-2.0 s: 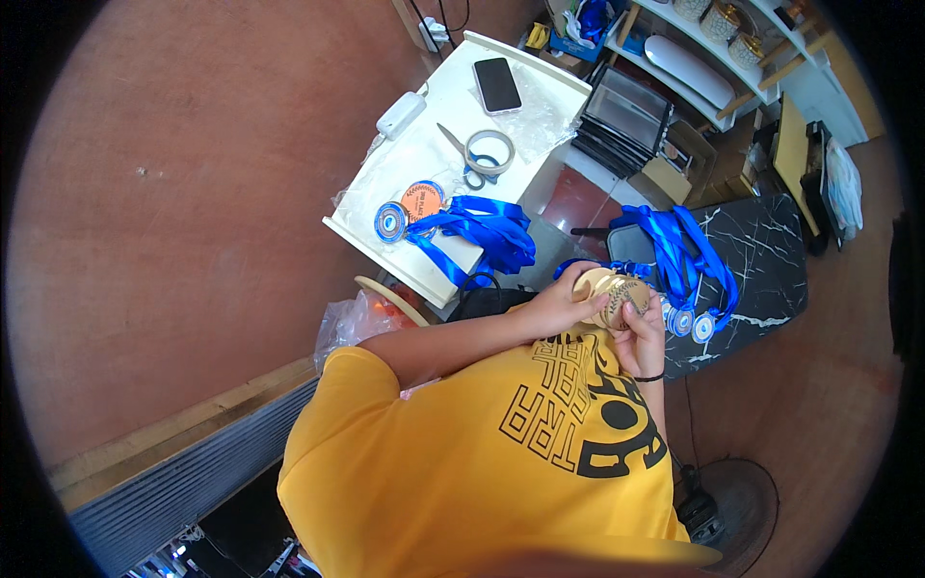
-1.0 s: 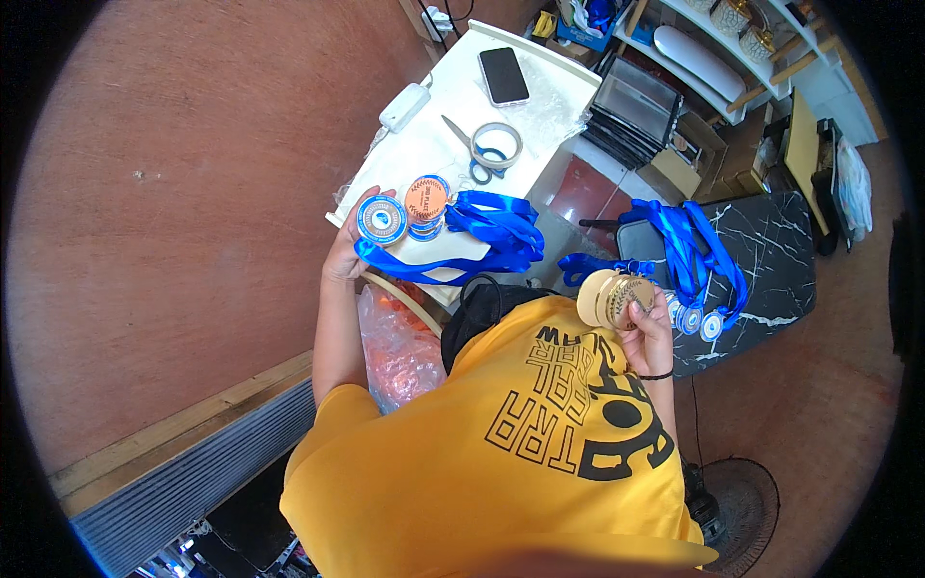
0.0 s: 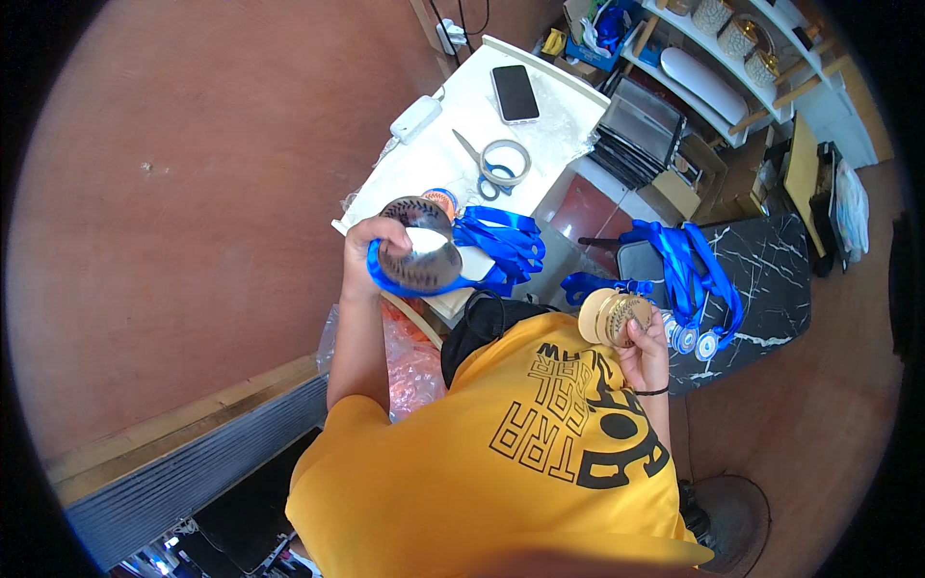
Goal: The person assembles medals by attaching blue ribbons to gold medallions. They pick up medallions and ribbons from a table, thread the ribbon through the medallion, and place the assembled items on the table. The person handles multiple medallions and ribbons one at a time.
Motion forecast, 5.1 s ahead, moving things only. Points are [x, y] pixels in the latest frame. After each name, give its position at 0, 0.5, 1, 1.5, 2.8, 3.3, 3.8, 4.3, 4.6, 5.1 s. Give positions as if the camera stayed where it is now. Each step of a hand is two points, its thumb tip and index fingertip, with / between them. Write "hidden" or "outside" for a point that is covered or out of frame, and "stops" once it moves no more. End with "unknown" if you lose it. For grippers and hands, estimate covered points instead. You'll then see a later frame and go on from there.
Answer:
silver medal with blue ribbon: [421, 254] [407, 217] [392, 234] hidden hidden hidden hidden hidden hidden hidden
engraved bronze medal with blue ribbon: [439, 204] [439, 204] [439, 204] [439, 204] [412, 238] [428, 232] [432, 235] [432, 235] hidden hidden
silver medal with blue ribbon: hidden hidden hidden hidden [439, 204] [439, 204] [426, 207] [416, 234] stops
left hand: [404, 244]/[399, 243] [387, 225]/[389, 225] [391, 240]/[391, 213] [404, 231]/[409, 196] [390, 259]/[402, 253] [408, 228]/[414, 209] [418, 213]/[411, 202] [399, 240]/[396, 238] [398, 239]/[393, 242] [399, 245]/[401, 246]

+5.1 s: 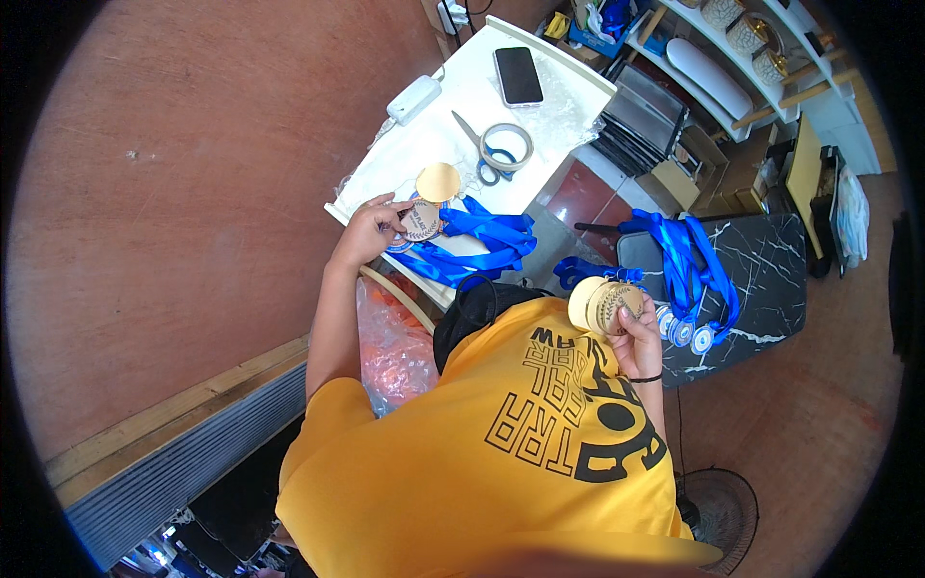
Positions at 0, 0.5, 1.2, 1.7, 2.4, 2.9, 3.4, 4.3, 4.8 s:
stack of gold medals: [606, 306] [607, 309] [631, 294] [620, 310] [620, 313] [620, 311] [620, 308] [618, 313] [619, 316]
engraved bronze medal with blue ribbon: hidden hidden hidden hidden hidden [403, 197] [404, 208] [405, 229] [404, 236]
gold medal with blue ribbon: [438, 182] [441, 181] [573, 240] hidden hidden hidden hidden hidden hidden
gold medal with blue ribbon: hidden hidden [429, 201] [429, 201] [429, 201] [414, 176] [430, 202] stops
left hand: [395, 229]/[396, 231] [441, 183]/[416, 165] [567, 258]/[553, 239] [570, 300]/[569, 268] [423, 198]/[417, 192] [396, 175]/[398, 164] [386, 203]/[396, 197] [398, 220]/[397, 207] [450, 214]/[424, 187]
right hand: [623, 309]/[634, 289] [625, 312]/[634, 294] [644, 313]/[643, 288] [633, 325]/[622, 297] [634, 327]/[625, 299] [635, 325]/[627, 297] [633, 323]/[628, 296] [631, 328]/[626, 300] [628, 330]/[627, 302]

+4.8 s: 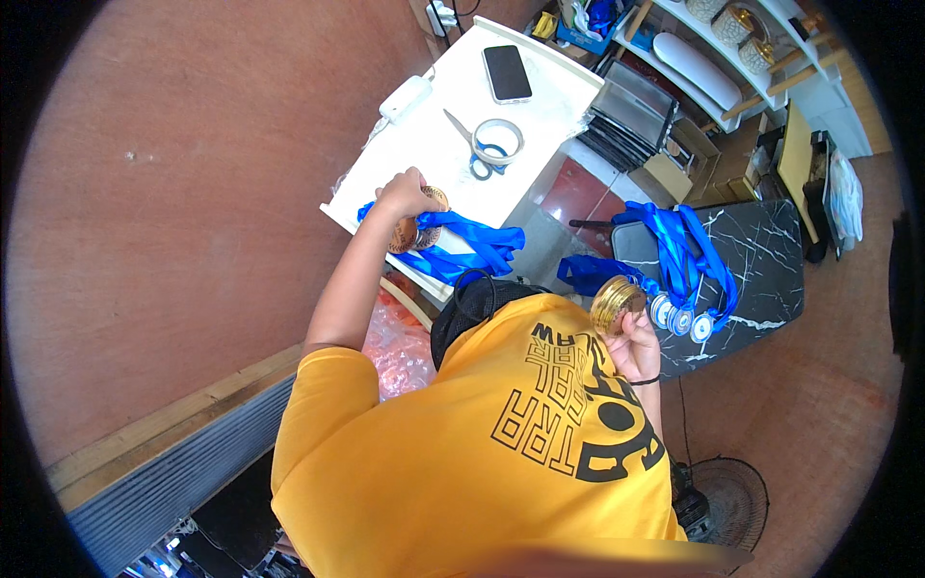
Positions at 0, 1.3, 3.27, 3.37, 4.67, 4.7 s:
stack of gold medals: [617, 303] [612, 296] [610, 321] stops
silver medal with blue ribbon: [425, 236] [425, 236] [423, 202] [421, 196] [418, 183] [418, 183]
gold medal with blue ribbon: [431, 201] [523, 219] hidden hidden hidden hidden
left hand: [444, 211]/[418, 186] [529, 219]/[516, 209] [418, 194]/[433, 178] [416, 185]/[432, 174] [411, 167]/[416, 143] [410, 169]/[414, 145]

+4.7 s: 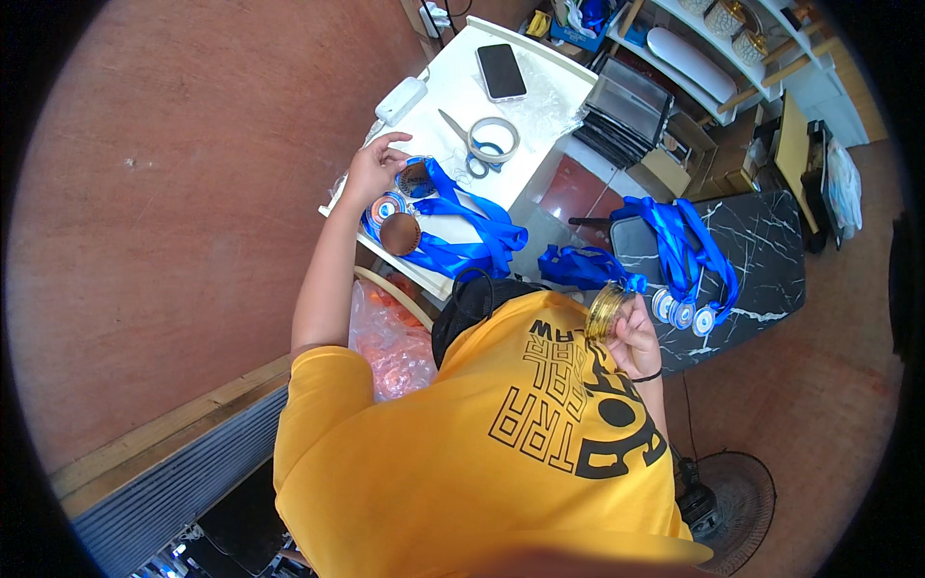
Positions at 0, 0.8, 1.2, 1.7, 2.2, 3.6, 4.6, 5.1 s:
stack of gold medals: [607, 311] [607, 303] [629, 288] [637, 297] stops
engraved bronze medal with blue ribbon: [399, 234] [399, 234] [399, 234] [399, 234] [398, 210] [428, 179] stops
bronze medal with round sticker: [384, 211] [384, 211] [384, 211] [384, 211] hidden [410, 203] [430, 217] [430, 217]
gold medal with blue ribbon: hidden [394, 162] [582, 231] hidden hidden hidden hidden hidden
left hand: [406, 165]/[410, 142] [393, 178]/[394, 175] [572, 276]/[579, 271] [536, 242]/[549, 217] [396, 224]/[386, 189] [399, 214]/[393, 190] [385, 193]/[388, 180] [387, 184]/[385, 175]
right hand: [621, 321]/[621, 288] [624, 314]/[620, 275] [641, 302]/[630, 283] [647, 307]/[635, 288] stops

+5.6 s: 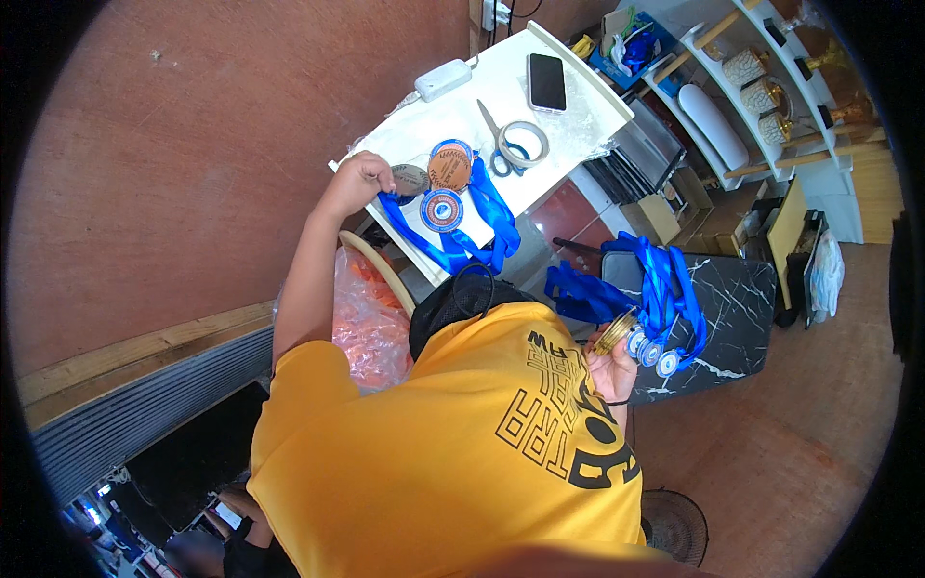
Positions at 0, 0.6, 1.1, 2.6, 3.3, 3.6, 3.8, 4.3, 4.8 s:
stack of gold medals: [616, 332] [606, 315] [594, 317] [598, 338] [567, 373] [566, 392] [570, 397] [583, 397] [590, 406]
pair of engraved gold medals: hidden hidden hidden [628, 401] [603, 387] [612, 378] [617, 375] [639, 413] [639, 413]
left hand: [387, 185]/[388, 187] [478, 212]/[483, 204] [591, 317]/[597, 306] [598, 355]/[604, 305] [566, 389]/[571, 340] [565, 407]/[572, 360] [568, 411]/[577, 365] [588, 416]/[598, 376] [595, 409]/[601, 382]
right hand: [623, 343]/[614, 325] [619, 327]/[619, 299] [606, 326]/[613, 304] [631, 401]/[636, 388] [597, 383]/[605, 367] [610, 373]/[619, 359] [614, 371]/[628, 356] [598, 408]/[594, 393] [597, 423]/[601, 403]

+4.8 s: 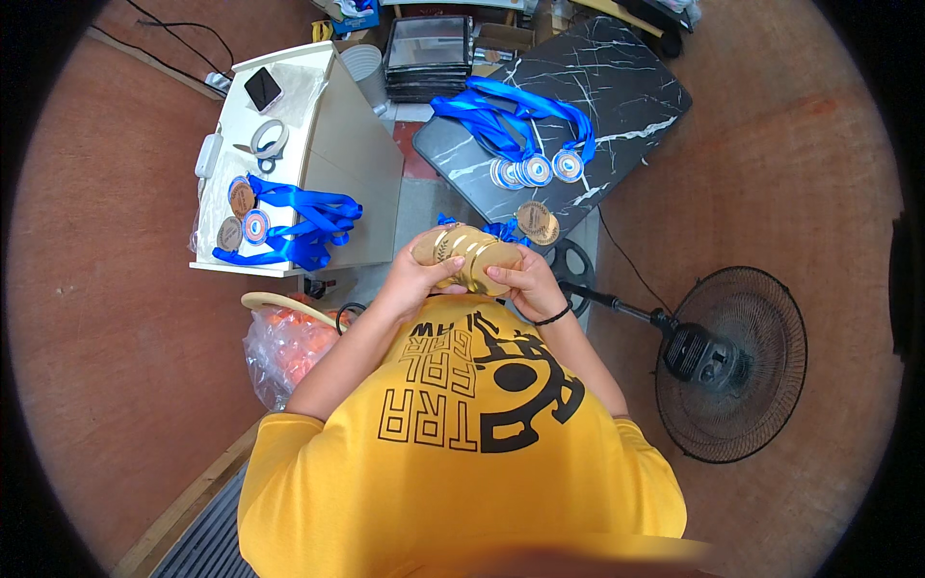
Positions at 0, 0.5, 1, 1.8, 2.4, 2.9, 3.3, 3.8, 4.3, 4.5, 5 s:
stack of gold medals: [467, 259] [531, 280] [523, 306] [551, 317] [568, 242] [570, 272] [533, 299] [505, 297] [503, 273] [493, 273] [485, 274]
gold champion medal with blue ribbon: hidden [464, 246] [471, 244] [491, 273] [534, 221] stops
plain gold medal with blue ribbon: hidden [438, 262] [440, 258] [402, 247] [401, 253] [399, 258] [429, 257] [435, 257] [452, 269] stops
left hand: [460, 257]/[456, 230] [440, 232]/[452, 219] [441, 233]/[453, 217] [390, 220]/[401, 210] [361, 246]/[358, 242] [366, 237]/[404, 226] [403, 234]/[443, 224] [404, 228]/[449, 225] [430, 244]/[462, 242] [438, 248]/[465, 245] [467, 272]/[469, 249]
right hand: [492, 269]/[489, 249] [559, 235]/[521, 250] [520, 246]/[522, 250] [506, 279]/[499, 277] [545, 217]/[549, 218] [557, 229]/[560, 258] [533, 268]/[524, 281] [518, 279]/[506, 272] [512, 269]/[509, 251] stops

